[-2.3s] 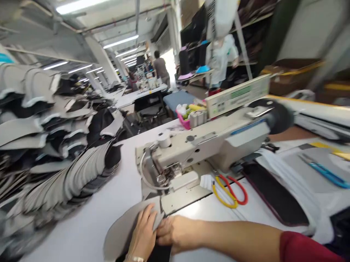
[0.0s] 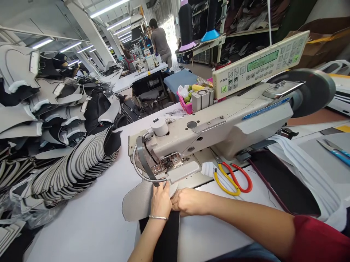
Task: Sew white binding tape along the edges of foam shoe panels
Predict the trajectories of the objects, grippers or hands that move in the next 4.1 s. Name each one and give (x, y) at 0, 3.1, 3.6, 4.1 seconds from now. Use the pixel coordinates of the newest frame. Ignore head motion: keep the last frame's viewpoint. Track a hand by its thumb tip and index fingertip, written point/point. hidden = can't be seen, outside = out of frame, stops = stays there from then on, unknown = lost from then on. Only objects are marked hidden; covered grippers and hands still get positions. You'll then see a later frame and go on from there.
grey and black foam shoe upper: (149, 217) hidden hidden (148, 194)

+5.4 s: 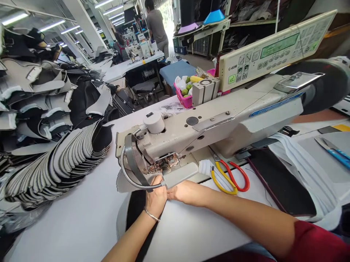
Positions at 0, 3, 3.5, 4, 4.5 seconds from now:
grey and black foam shoe upper: (134, 204) (132, 168) (121, 196) (99, 252) (99, 252)
white binding tape: (312, 175) hidden hidden (182, 218) (190, 245)
left hand: (162, 182)/(166, 185) (145, 177)/(146, 174) unknown

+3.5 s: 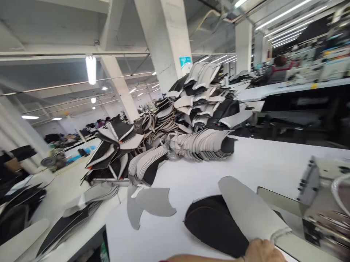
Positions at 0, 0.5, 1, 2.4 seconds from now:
grey and black foam shoe upper: (254, 199) (240, 215) (240, 215) (256, 216)

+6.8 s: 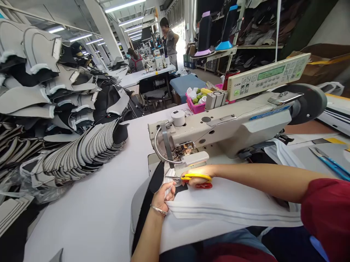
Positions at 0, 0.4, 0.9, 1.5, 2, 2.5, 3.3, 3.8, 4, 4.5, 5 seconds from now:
grey and black foam shoe upper: (149, 200) (148, 207) (149, 210) (149, 212) (144, 207) (147, 199) (145, 201) (143, 186) (142, 183) (140, 177) (140, 175)
white binding tape: (224, 207) (225, 220) (289, 170) stops
red and yellow scissors: (194, 180) (214, 191) (218, 176) (229, 169) stops
left hand: (172, 182)/(175, 183) (193, 189)/(193, 191) (192, 184)/(192, 180) (173, 187)/(179, 180) (169, 180)/(170, 176) (171, 182)/(175, 180) (175, 189)/(181, 189) (173, 175)/(177, 176) (172, 172)/(176, 172) (171, 170)/(175, 171) (169, 169)/(172, 170)
right hand: (194, 185)/(186, 186) (209, 188)/(204, 182) (228, 182)/(216, 171) (178, 172)/(173, 172) (178, 179)/(180, 182) (179, 180)/(179, 182) (185, 182)/(177, 184) (183, 175)/(175, 171) stops

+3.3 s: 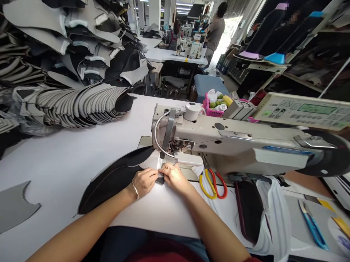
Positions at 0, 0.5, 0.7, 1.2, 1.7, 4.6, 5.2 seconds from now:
grey and black foam shoe upper: (121, 175) (125, 161) (125, 157) (126, 151) (127, 150) hidden hidden
grey foam panel: (15, 207) (15, 207) (15, 207) (15, 207) (15, 207) (15, 207) (6, 219)
left hand: (154, 177)/(159, 179) (158, 163)/(161, 166) (158, 160)/(162, 162) (157, 159)/(161, 161) (157, 157)/(159, 159) outside outside/(8, 214)
right hand: (166, 175)/(157, 173) (167, 168)/(161, 161) stops

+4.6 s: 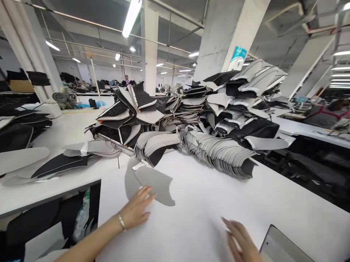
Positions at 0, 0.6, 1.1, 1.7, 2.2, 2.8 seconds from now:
grey foam panel: (156, 185) (153, 189) (166, 188) (190, 185) (225, 219) (230, 232)
black foam panel with grey edge: (160, 149) (159, 147) (177, 151) outside outside outside
left hand: (144, 210)/(154, 195) (153, 199)/(163, 190) unknown

